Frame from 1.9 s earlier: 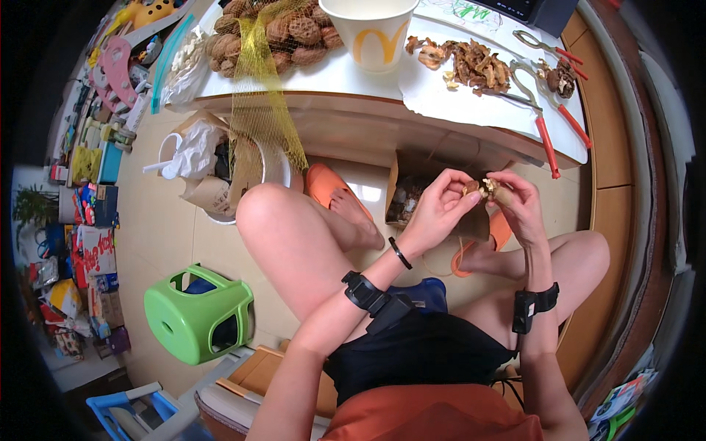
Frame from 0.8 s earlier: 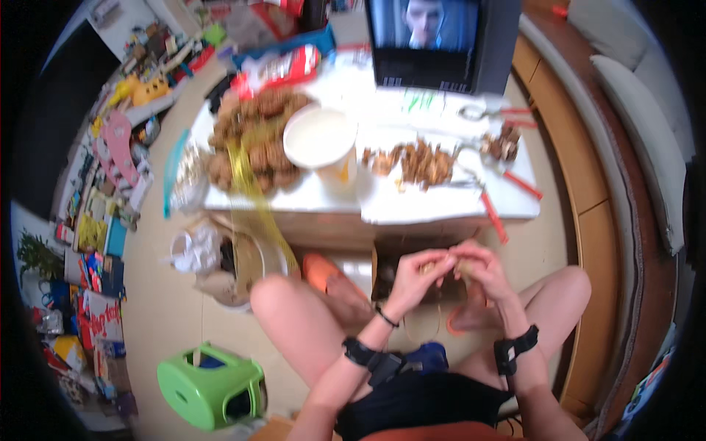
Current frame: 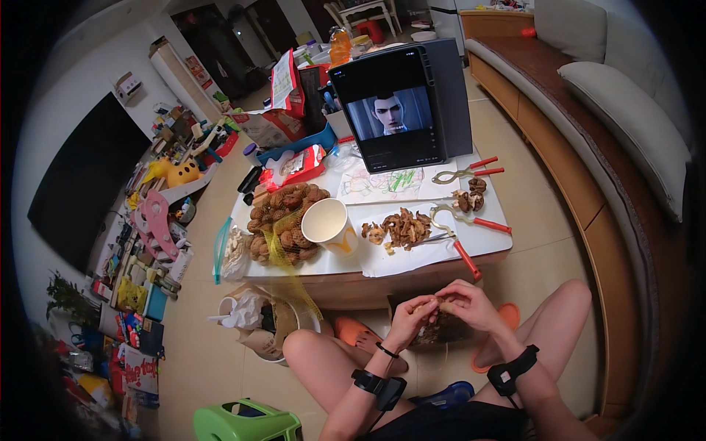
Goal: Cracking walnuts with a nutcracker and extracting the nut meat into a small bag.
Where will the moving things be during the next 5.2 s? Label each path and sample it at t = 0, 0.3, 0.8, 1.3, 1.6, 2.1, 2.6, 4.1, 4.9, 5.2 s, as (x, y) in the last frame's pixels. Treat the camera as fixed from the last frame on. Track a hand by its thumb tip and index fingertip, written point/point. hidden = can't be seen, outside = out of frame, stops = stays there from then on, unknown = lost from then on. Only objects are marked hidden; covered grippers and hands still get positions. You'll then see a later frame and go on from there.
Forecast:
cracked walnut with pale kernel: (430, 304) (431, 311) (434, 312) (432, 316) (431, 321) (431, 321) (430, 313) (430, 321) (423, 320) (424, 315)
small walnut kernel piece: hidden hidden hidden hidden hidden hidden (446, 297) (445, 312) (408, 264) (400, 253)
left hand: (432, 303)/(438, 299) (430, 303)/(438, 300) (432, 305)/(438, 305) (427, 308)/(434, 306) (431, 313)/(436, 311) (430, 311)/(436, 310) (431, 301)/(438, 298) (441, 317)/(439, 309) (431, 316)/(432, 313) (424, 315)/(430, 309)
right hand: (444, 305)/(439, 296) (444, 309)/(439, 299) (445, 309)/(438, 301) (444, 314)/(438, 302) (444, 316)/(440, 307) (446, 314)/(440, 305) (453, 298)/(443, 292) (448, 313)/(450, 310) (416, 266)/(413, 255) (422, 253)/(417, 243)

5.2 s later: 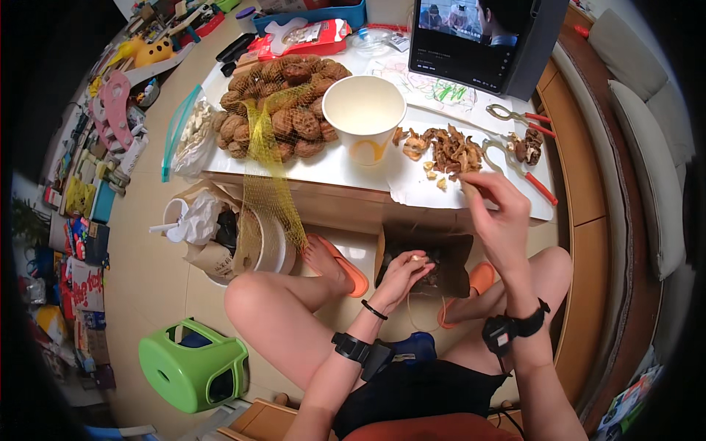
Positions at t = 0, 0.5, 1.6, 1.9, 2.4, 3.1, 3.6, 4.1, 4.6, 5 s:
cracked walnut with pale kernel: (418, 259) (430, 252) (433, 262) (437, 262) (441, 263) (444, 261) (442, 266) (439, 257) (442, 261) (440, 266)
left hand: (420, 259)/(425, 253) (421, 246)/(433, 240) (438, 273)/(434, 254) (439, 275)/(439, 254) (443, 275)/(440, 254) (446, 275)/(445, 252) (444, 276)/(445, 256) (434, 262)/(441, 248) (439, 264)/(440, 256) (441, 273)/(439, 259)
right hand: (471, 193)/(468, 178) (458, 262)/(452, 246) (445, 260)/(437, 257) (450, 263)/(440, 260) (453, 267)/(448, 259) (455, 263)/(455, 256) (464, 251)/(457, 249) (456, 266)/(453, 247) (450, 276)/(451, 253) (451, 278)/(449, 260)

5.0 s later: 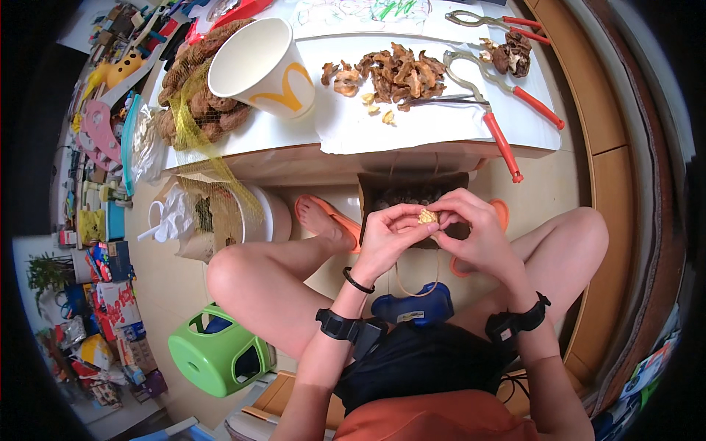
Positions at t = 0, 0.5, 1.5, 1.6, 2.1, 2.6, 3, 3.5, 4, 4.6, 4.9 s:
cracked walnut with pale kernel: (427, 217) (430, 218) (423, 212) (422, 210) (416, 206) (376, 197) (344, 116) stops
metal tweezers: (443, 99) (443, 99) (443, 99) (443, 99) (443, 99) (443, 99) (443, 99) (432, 103) (457, 92) (484, 181) (496, 166)
left hand: (429, 227)/(428, 208) (433, 227)/(429, 209) (427, 219)/(425, 202) (427, 218)/(424, 202) (410, 204)/(422, 191) (381, 208)/(383, 178) (354, 126)/(341, 106) (420, 207)/(418, 199) (394, 210)/(390, 211) (423, 181)/(449, 202) (432, 164)/(465, 181)
right hand: (442, 232)/(435, 211) (446, 234)/(439, 212) (437, 222)/(431, 206) (436, 222)/(428, 206) (449, 214)/(440, 204) (454, 210)/(443, 196) (479, 178)/(476, 167) (463, 107)/(465, 102) (467, 106)/(470, 91) (497, 194)/(483, 172) (496, 180)/(488, 158)

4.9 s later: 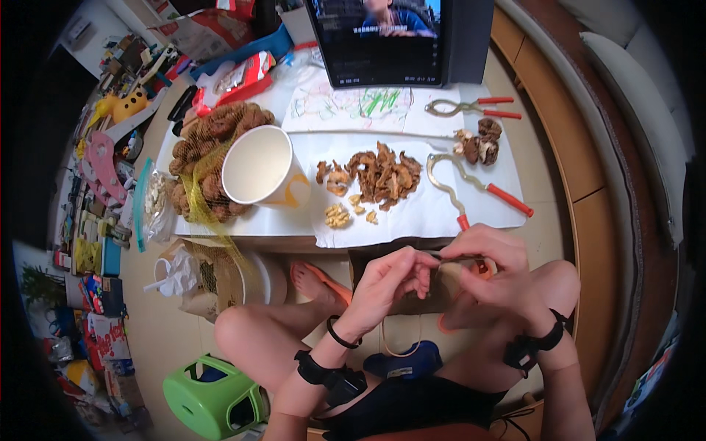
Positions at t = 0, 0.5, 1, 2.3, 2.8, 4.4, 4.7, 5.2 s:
metal tweezers: (455, 258) (482, 236) (458, 277) (456, 283) (432, 291) (442, 289) (440, 296) (443, 294)
small walnut kernel piece: hidden hidden hidden (416, 283) (401, 289) (409, 288) (407, 292) (414, 291)
left hand: (406, 252)/(436, 263) (442, 261)/(456, 257) (427, 286)/(431, 279) (409, 289)/(419, 277) (403, 300)/(403, 277) (406, 295)/(412, 277) (406, 298)/(411, 283) (405, 295)/(414, 285)
right hand: (459, 264)/(449, 250) (488, 248)/(485, 233) (462, 278)/(457, 265) (445, 289)/(447, 277) (424, 295)/(430, 281) (431, 293)/(437, 283) (428, 298)/(432, 289) (433, 298)/(433, 290)

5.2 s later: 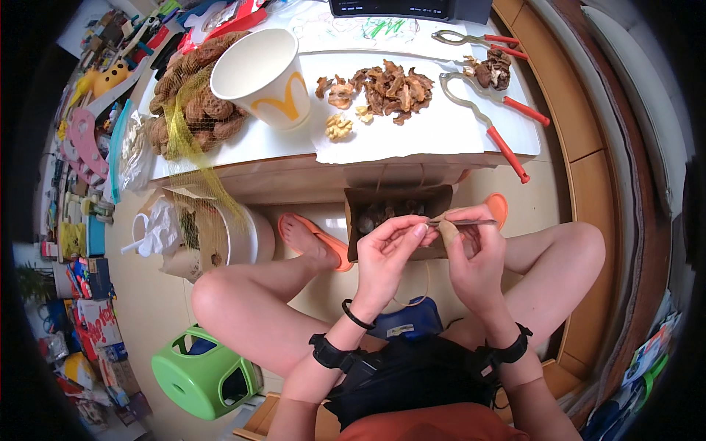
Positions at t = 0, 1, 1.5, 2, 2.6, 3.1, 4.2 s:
metal tweezers: (463, 223) (465, 225) (472, 218) (470, 221) (473, 221) (475, 221) (477, 217)
right hand: (450, 230)/(450, 220) (452, 234)/(451, 223) (459, 224)/(460, 214) (457, 228)/(460, 217) (460, 229)/(463, 217) (466, 229)/(466, 215) (464, 224)/(467, 214)

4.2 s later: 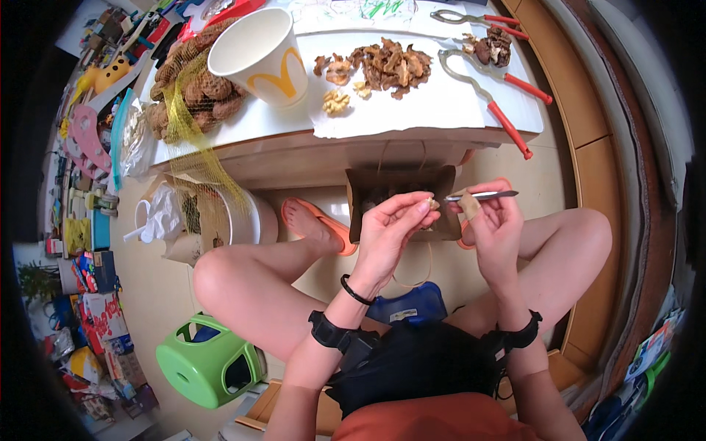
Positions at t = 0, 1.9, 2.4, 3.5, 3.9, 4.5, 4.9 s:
metal tweezers: (481, 196) (479, 212) (479, 204) (471, 198) (481, 193) (469, 209) (470, 208)
right hand: (467, 203)/(471, 192) (464, 221)/(466, 204) (464, 212)/(464, 202) (456, 206)/(458, 197) (469, 199)/(471, 189) (458, 219)/(458, 202) (458, 217)/(459, 201)

